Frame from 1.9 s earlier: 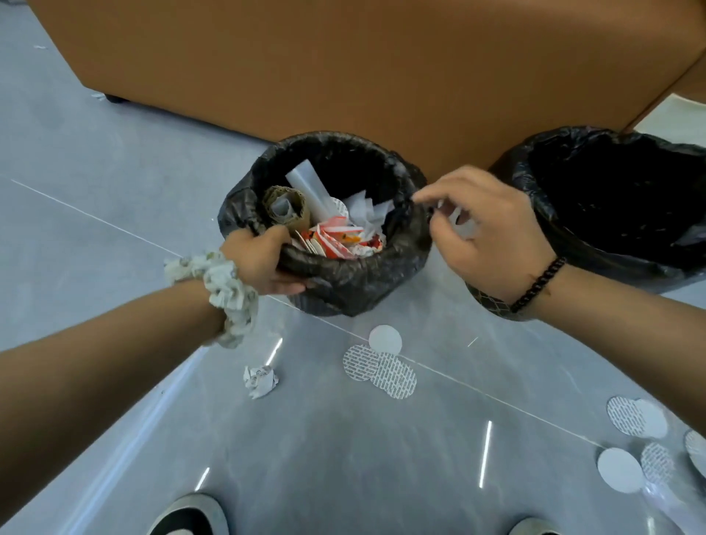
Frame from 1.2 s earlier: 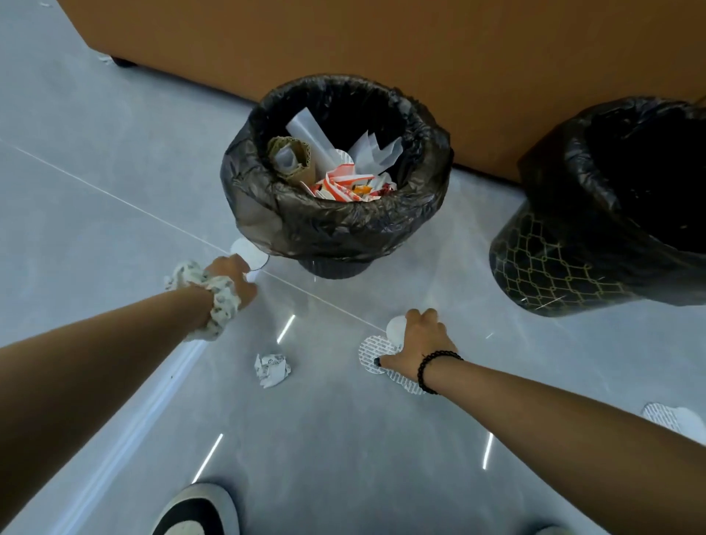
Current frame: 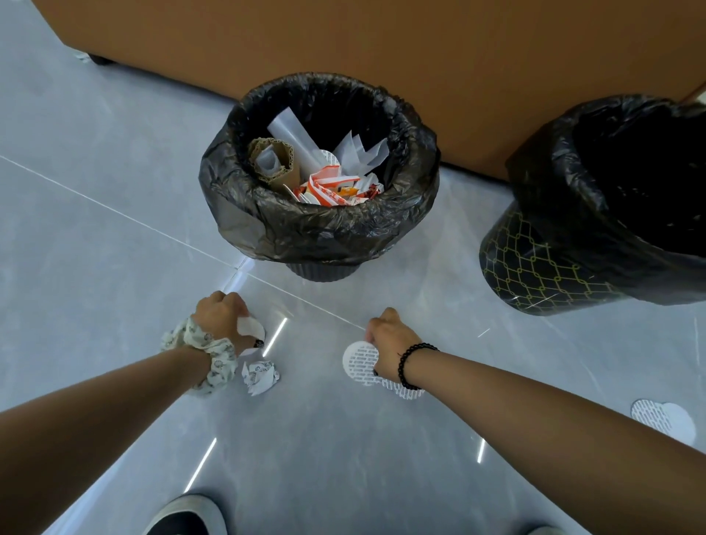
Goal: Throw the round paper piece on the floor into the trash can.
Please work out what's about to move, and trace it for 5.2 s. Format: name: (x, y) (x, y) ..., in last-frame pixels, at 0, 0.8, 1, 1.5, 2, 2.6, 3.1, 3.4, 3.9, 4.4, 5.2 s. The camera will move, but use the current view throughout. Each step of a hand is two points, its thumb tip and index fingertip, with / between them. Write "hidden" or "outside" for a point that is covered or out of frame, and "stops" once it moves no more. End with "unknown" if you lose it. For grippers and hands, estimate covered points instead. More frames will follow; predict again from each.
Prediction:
small trash can with black liner and litter: (321, 174) (321, 174) (321, 174) (321, 174) (321, 174) (321, 174) (321, 174) (321, 174) (321, 174) (321, 174) (329, 193)
plain white paper disc: (250, 330) (318, 180) (319, 180) hidden hidden hidden hidden hidden hidden hidden hidden
plain white paper disc: hidden (235, 335) (235, 335) (235, 335) (235, 335) (244, 334) (231, 319) (243, 398) (304, 393) (319, 341) (342, 203)
plain white paper disc: hidden hidden (327, 351) (319, 196) (329, 182) (329, 182) (329, 182) (329, 182) (329, 182) (329, 182) hidden
printed paper discs (overlapping pair): (363, 363) (364, 366) (356, 353) (372, 186) (384, 164) (359, 143) stops
printed paper disc: (408, 387) (408, 387) (408, 387) (408, 387) (408, 387) (408, 387) (406, 378) (406, 378) (339, 367) (349, 321) (357, 180)
crumpled white paper ball: (260, 377) (260, 377) (260, 377) (260, 377) (260, 377) (260, 377) (260, 377) (265, 381) (297, 367) (312, 307) hidden
left hand: (260, 337)/(246, 317) (311, 166)/(291, 129) (302, 251)/(303, 232) (309, 184)/(310, 194) (278, 248)/(272, 246) (245, 353)/(244, 308) (230, 314)/(227, 307) (253, 393)/(254, 364) (300, 408)/(292, 388) (301, 342)/(307, 334) (298, 237)/(297, 230)
right hand: (380, 363)/(373, 337) (374, 365)/(368, 348) (351, 338)/(353, 337) (366, 184)/(369, 161) (384, 153)/(389, 144) (408, 118)/(418, 100) (416, 388)/(402, 362) (415, 390)/(400, 353) (338, 364)/(328, 340) (337, 332)/(330, 311) (387, 158)/(372, 117)

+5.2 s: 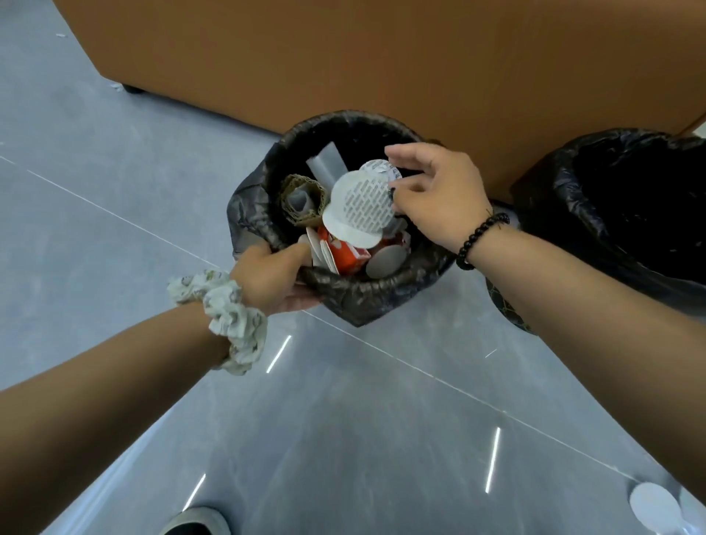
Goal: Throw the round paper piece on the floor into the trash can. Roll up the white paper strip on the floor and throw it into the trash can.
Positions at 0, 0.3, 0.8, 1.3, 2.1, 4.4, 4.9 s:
small trash can with black liner and litter: (344, 216) (384, 277) (573, 475) outside (641, 416) outside outside
plain white paper disc: (353, 224) (446, 344) (446, 344) (446, 344) (446, 344) (446, 344) hidden
printed paper disc: (367, 202) (470, 337) (470, 337) (470, 337) (470, 337) (470, 337) hidden
left hand: (315, 256)/(313, 250) (328, 302)/(332, 297) (449, 428)/(442, 421) (552, 478)/(538, 499) (542, 366)/(535, 365) outside unknown
right hand: (399, 185)/(385, 148) (424, 227)/(399, 207) outside outside outside unknown

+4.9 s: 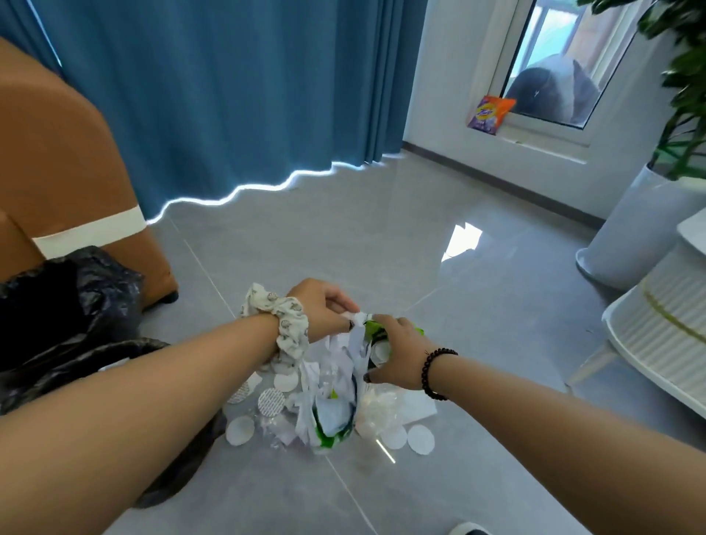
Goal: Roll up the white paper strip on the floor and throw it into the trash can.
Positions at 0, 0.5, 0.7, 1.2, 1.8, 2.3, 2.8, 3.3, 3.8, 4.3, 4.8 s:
white paper-like bag with strap handles and green print: (334, 381) (364, 315) (355, 271) (286, 354) (305, 370) (311, 370) (308, 365) (322, 356) (314, 357) (324, 332) (327, 325)
left hand: (352, 325)/(360, 312) (352, 271)/(363, 253) (271, 293)/(256, 286) (203, 310)/(193, 270) (266, 368)/(278, 334) (295, 410)/(303, 342) (281, 343)/(312, 346) (303, 385)/(294, 329) (300, 328)/(316, 339) (308, 358)/(293, 322) (286, 321)/(321, 334)
right hand: (362, 376)/(372, 313) (372, 343)/(383, 311) (356, 311)/(383, 290) (295, 460)/(271, 400) (324, 383)/(311, 315) (327, 368)/(318, 327) (335, 353)/(315, 328) (317, 401)/(306, 309) (325, 377)/(314, 333) (322, 401)/(295, 320) (330, 357)/(304, 302)

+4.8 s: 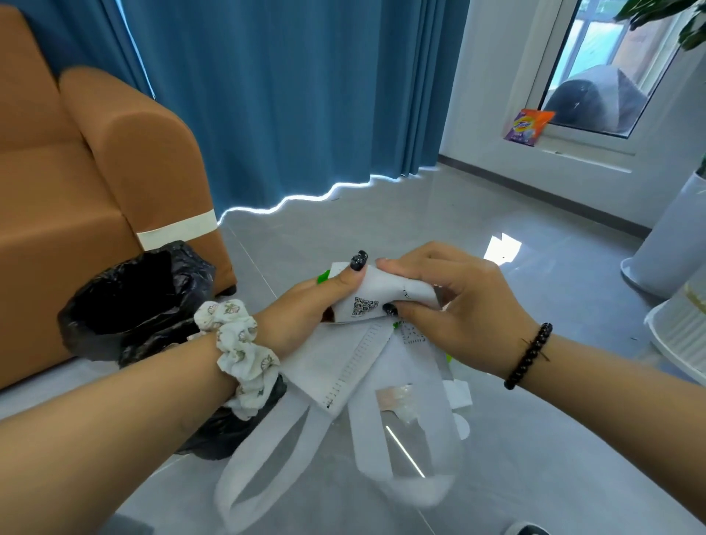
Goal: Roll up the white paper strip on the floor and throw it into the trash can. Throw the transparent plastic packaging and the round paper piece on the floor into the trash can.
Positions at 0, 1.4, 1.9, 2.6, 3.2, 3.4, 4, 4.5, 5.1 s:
small trash can with black liner and litter: (210, 397) (210, 397) (210, 397) (210, 397) (210, 397) (210, 397) (210, 397) (204, 370) (199, 379)
white paper-like bag with strap handles and green print: (377, 303) (369, 299) (374, 294) (375, 293) (296, 309) (243, 318) (221, 354) (210, 373) (219, 376)
left hand: (368, 268)/(384, 290) (364, 270)/(384, 288) (366, 287)/(372, 286) (358, 303)/(360, 268) (284, 307)/(291, 283) (240, 310)/(239, 292) (225, 343)/(222, 322) (226, 358)/(220, 351) (228, 383)/(213, 370)
right hand: (395, 299)/(378, 258) (393, 304)/(392, 262) (408, 294)/(399, 276) (405, 288)/(396, 268) (378, 358)/(377, 332) (357, 382)/(350, 367) (331, 388)/(322, 382) (246, 386)/(260, 363) (268, 412)/(270, 416)

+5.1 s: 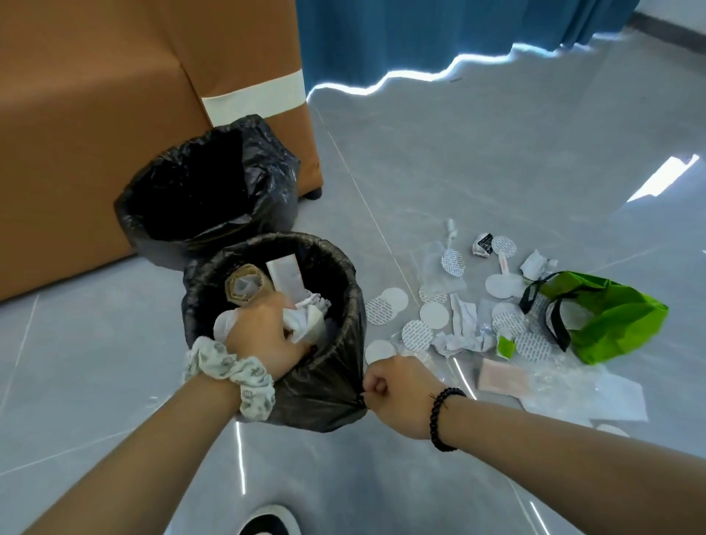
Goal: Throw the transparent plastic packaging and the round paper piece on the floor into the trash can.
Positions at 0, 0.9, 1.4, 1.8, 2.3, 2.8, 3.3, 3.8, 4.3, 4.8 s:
small trash can with black liner and litter: (274, 329) (289, 327) stops
transparent plastic wrapper with red card: hidden (424, 367) (420, 357) (458, 395) (422, 413) (440, 422) (436, 409) (429, 412) (328, 284) (343, 304)
left hand: (312, 337)/(293, 314) (297, 352)/(286, 305) (339, 382)/(355, 373) (439, 406)/(426, 378) (399, 400)/(399, 382) (380, 372)/(409, 395) (411, 420)/(400, 391) (407, 407)/(404, 389) (313, 279)/(295, 270) (341, 286)/(331, 288)
right hand: (364, 390)/(366, 399) (416, 394)/(437, 360) (449, 366)/(446, 380) (470, 419)/(463, 418) (435, 417)/(436, 388) (445, 390)/(435, 392) (443, 406)/(432, 380) (436, 391)/(428, 406) (442, 384)/(418, 392) (437, 371)/(419, 380)

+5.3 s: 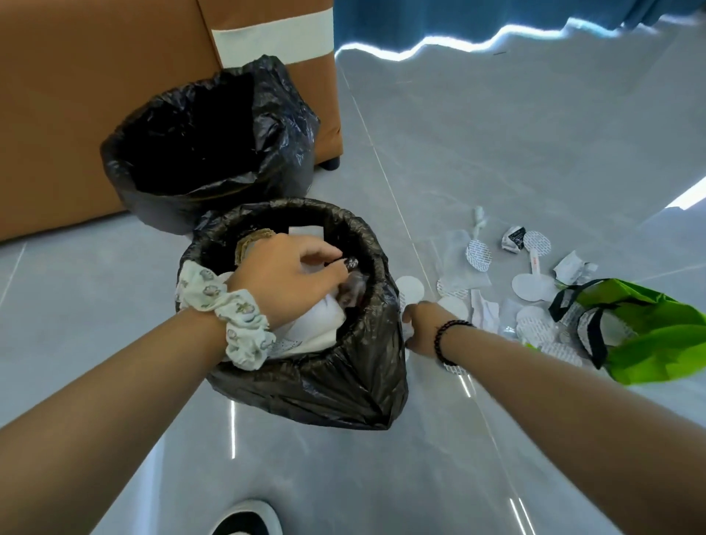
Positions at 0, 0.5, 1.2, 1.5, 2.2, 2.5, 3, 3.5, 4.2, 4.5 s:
plain white paper disc: (407, 331) (428, 347) (457, 370) (459, 364) (342, 219) (325, 259) stops
printed paper disc: (455, 365) (455, 365) (459, 376) (461, 380) (342, 252) (337, 263) stops
printed paper disc: (400, 304) (400, 304) (400, 304) hidden hidden hidden hidden hidden (410, 386) (403, 379)
plain white paper disc: (410, 290) (410, 290) (410, 290) (410, 290) (410, 290) (410, 290) (410, 290) (411, 289) (431, 365) (420, 359)
plain white paper disc: (453, 309) (453, 309) (453, 309) (453, 309) (446, 312) (443, 313) (437, 315) hidden hidden hidden
left hand: (348, 261)/(348, 252) (324, 336)/(334, 317) (323, 334)/(330, 314) (320, 333)/(330, 314) (345, 364)/(329, 344) (343, 359)/(326, 346) (341, 355)/(323, 345) stops
right hand: (407, 337)/(405, 318) (409, 347)/(404, 349) (462, 375)/(472, 365) (462, 365)/(466, 364) (349, 226)/(344, 194) (402, 222)/(395, 209) (435, 328)/(444, 303) (394, 336)/(392, 293) (436, 463)/(428, 421) (401, 383)/(410, 350)

